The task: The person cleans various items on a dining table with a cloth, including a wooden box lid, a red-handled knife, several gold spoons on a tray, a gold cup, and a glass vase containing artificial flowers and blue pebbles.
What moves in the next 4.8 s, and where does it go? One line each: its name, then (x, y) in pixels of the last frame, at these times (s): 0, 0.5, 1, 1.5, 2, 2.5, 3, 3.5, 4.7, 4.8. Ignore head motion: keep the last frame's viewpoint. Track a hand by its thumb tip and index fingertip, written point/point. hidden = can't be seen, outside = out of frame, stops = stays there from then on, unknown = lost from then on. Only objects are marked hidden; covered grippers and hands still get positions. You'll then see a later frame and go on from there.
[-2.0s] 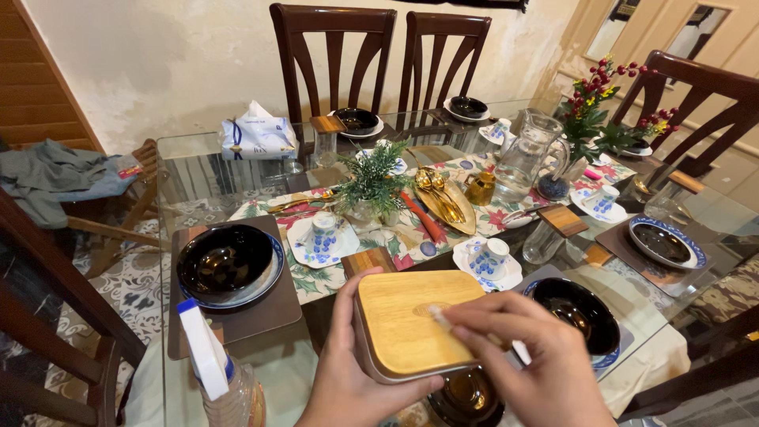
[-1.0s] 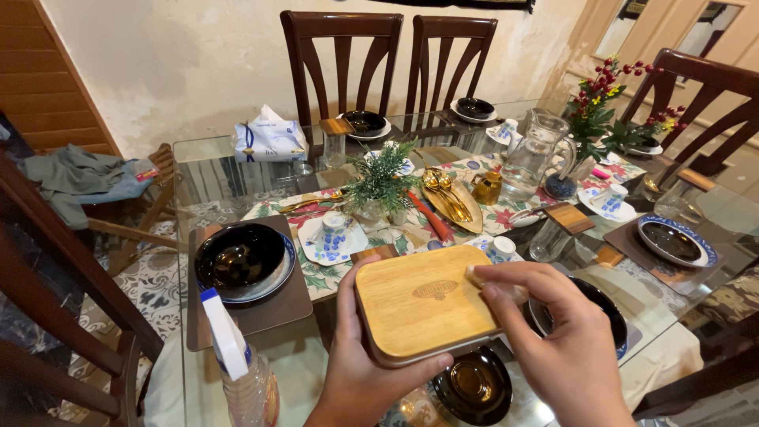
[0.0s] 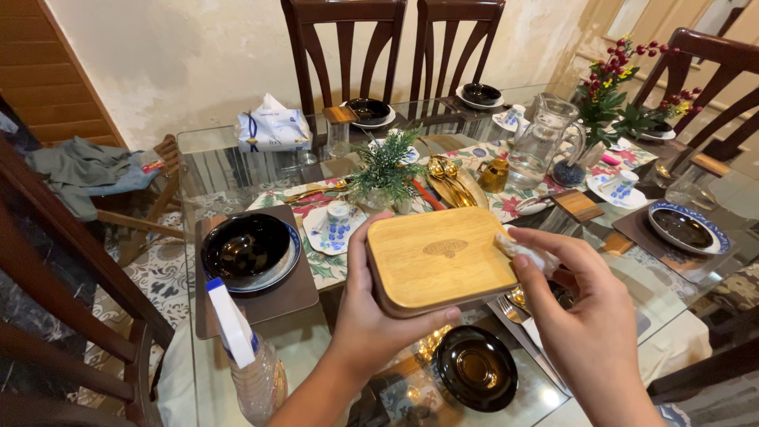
box with wooden lid: (441, 261) (441, 237) (434, 223) (388, 210) (419, 230) (458, 234) (442, 204) (415, 220) stops
crumpled white tissue: (522, 251) (538, 254) hidden hidden hidden hidden hidden hidden hidden hidden
red knife: (427, 196) (427, 196) (427, 196) (427, 196) (427, 196) (427, 196) (427, 196) (427, 196) (446, 183) (473, 164)
left hand: (457, 317)/(390, 216) (452, 292)/(391, 190) (436, 277)/(381, 175) (389, 263)/(340, 163) (416, 282)/(370, 174) (449, 288)/(394, 189) (370, 261)/(338, 226) (352, 262)/(331, 233) (392, 283)/(372, 235) (406, 283)/(370, 232)
right hand: (521, 265)/(519, 237) (517, 258)/(521, 238) (494, 281)/(504, 233) (445, 252)/(441, 207) (443, 284)/(460, 160) (480, 285)/(478, 187) (457, 228)/(453, 175) (432, 237)/(419, 192) (438, 212)/(441, 221) (454, 202)/(452, 206)

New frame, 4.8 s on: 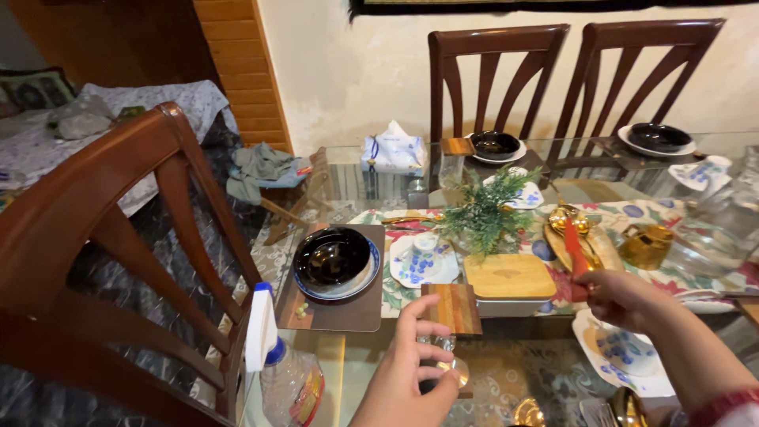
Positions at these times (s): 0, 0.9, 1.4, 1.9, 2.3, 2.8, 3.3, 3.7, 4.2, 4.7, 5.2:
crumpled white tissue: hidden (605, 378) (702, 344) (622, 369) (670, 290) (676, 344) (638, 338) (662, 338) (632, 357) (626, 345) (680, 349)
red knife: (576, 256) outside hidden hidden hidden hidden hidden hidden hidden hidden hidden
left hand: (455, 374)/(434, 298) (519, 368)/(525, 336) outside/(580, 376) outside/(627, 420) outside outside/(604, 416) outside/(596, 416) outside/(579, 411) outside outside/(587, 411) outside/(599, 387)
right hand: (578, 281)/(574, 286) (610, 393)/(574, 337) (714, 359)/(708, 315) (635, 389)/(633, 356) (689, 305)/(688, 281) (702, 333)/(677, 295) (650, 351)/(643, 330) (653, 344)/(652, 319) (630, 359)/(640, 334) (628, 342)/(640, 316) (706, 349)/(691, 347)

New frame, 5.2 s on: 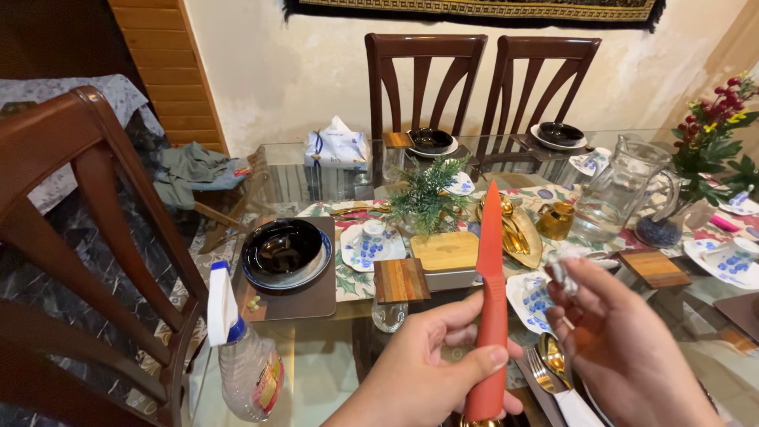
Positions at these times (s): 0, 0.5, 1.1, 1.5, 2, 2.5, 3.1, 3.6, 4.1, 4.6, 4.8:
crumpled white tissue: (563, 268) (539, 244) (541, 242) (532, 264) (546, 269) (533, 270) (470, 276) (539, 319) hidden hidden hidden
red knife: (493, 299) (508, 307) (510, 310) (506, 315) (504, 307) (447, 309) (468, 307) (450, 302) (496, 269) (483, 239) (472, 238)
left hand: (502, 352)/(510, 296) (512, 381)/(514, 316) (509, 386)/(507, 315) (512, 387)/(519, 322) (508, 377)/(511, 313) (426, 316)/(457, 319) (443, 314)/(456, 358) (452, 349)/(470, 321) (480, 362)/(451, 299) (396, 318)/(389, 289) (385, 317)/(379, 289)
right hand: (578, 264)/(570, 266) (527, 245)/(535, 224) (523, 236)/(577, 207) (516, 259)/(561, 243) (541, 280)/(574, 264) (553, 276)/(545, 262) (492, 286)/(482, 265) (547, 278)/(534, 273) (505, 307)/(492, 301) (487, 251)/(491, 258) (480, 258)/(485, 266)

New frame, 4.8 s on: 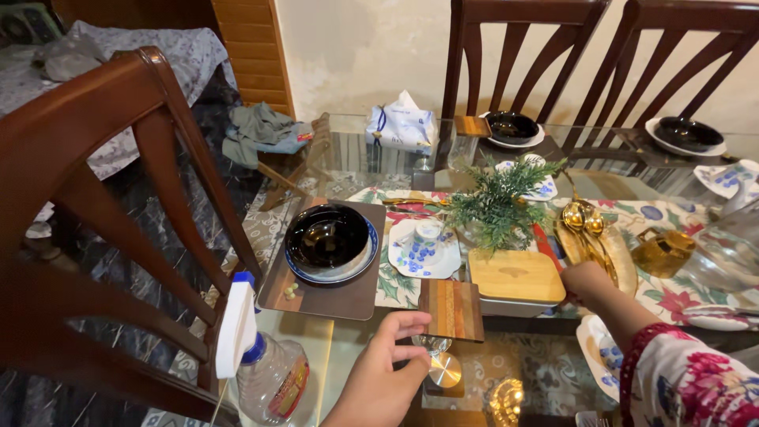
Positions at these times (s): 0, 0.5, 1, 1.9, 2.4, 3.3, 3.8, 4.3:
red knife: (549, 254) (548, 255) (561, 276) stops
oval gold tray: (595, 250) (595, 250) (597, 254) (640, 233) (680, 270) outside outside outside
left hand: (428, 360)/(427, 320) (444, 368)/(445, 333) (443, 363)/(443, 332) (434, 356)/(443, 332) (451, 404)/(474, 372) outside outside outside
right hand: (556, 282)/(560, 292) (552, 276)/(563, 276) (620, 287)/(632, 298) (678, 265)/(676, 276) outside outside outside outside

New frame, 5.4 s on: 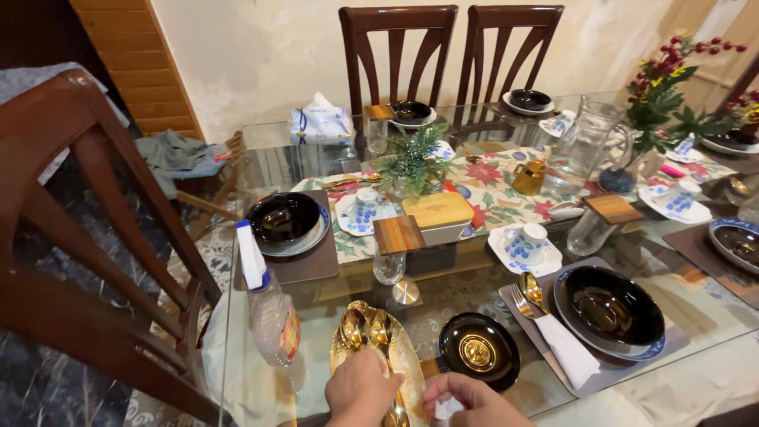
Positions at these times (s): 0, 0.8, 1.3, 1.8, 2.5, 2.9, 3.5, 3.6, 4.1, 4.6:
crumpled white tissue: (448, 410) (454, 326) (437, 333) (443, 336) (505, 353) (510, 364) (490, 353) (474, 356) (444, 368) (360, 382)
gold spoon: (385, 356) (414, 351) (424, 365) (428, 379) (391, 372) (394, 375) (382, 380) stops
gold spoon: hidden hidden hidden hidden (363, 367) (363, 367) (363, 367) (360, 377) (349, 391) (352, 385)
left hand: (400, 381)/(381, 377) (415, 383)/(407, 382) (419, 395)/(412, 383) (424, 410)/(417, 403) (396, 370)/(391, 379) (397, 382)/(387, 384) (360, 387)/(349, 387) (368, 384)/(353, 385) (357, 397)/(348, 408) outside
right hand: (444, 422)/(433, 403) (458, 340)/(457, 316) (438, 349)/(441, 321) (451, 360)/(445, 342) (522, 355)/(524, 344) (525, 369)/(527, 353) (508, 358)/(507, 345) (496, 360)/(495, 346) (460, 370)/(461, 359) (368, 384)/(364, 371)

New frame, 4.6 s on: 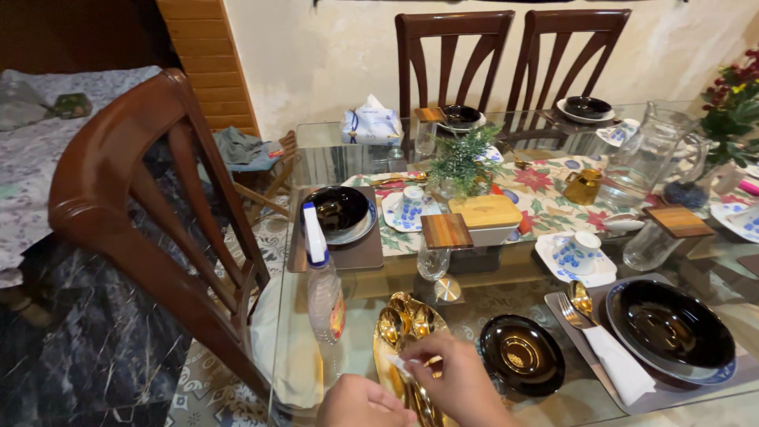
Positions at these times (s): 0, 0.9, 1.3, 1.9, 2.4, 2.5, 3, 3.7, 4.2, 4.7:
crumpled white tissue: (402, 364) (447, 340) (424, 357) (392, 380) (482, 364) (492, 371) (468, 385) (464, 338) (468, 348) (478, 364)
gold spoon: (397, 362) (390, 384) (373, 374) (365, 365) (386, 358) (394, 359) (399, 364) stops
gold spoon: hidden (402, 356) (402, 356) (391, 360) (475, 342) (487, 347) (457, 356) (457, 386) (458, 390) (388, 358)
left hand: (406, 419)/(394, 418) (391, 407)/(389, 407) (381, 388)/(375, 389) (372, 385)/(367, 381) (394, 368)/(386, 372) (397, 377)/(391, 380) (428, 377)/(413, 371) (431, 400)/(449, 405) (441, 421)/(450, 415) (408, 389)/(390, 378)
right hand: (410, 367)/(406, 355) (450, 344)/(450, 331) (393, 363)/(404, 347) (392, 371)/(404, 362) (477, 346)/(473, 355) (485, 352)/(486, 365) (466, 369)/(454, 373) (464, 353)/(459, 338) (465, 352)/(464, 337) (464, 366)/(464, 352)

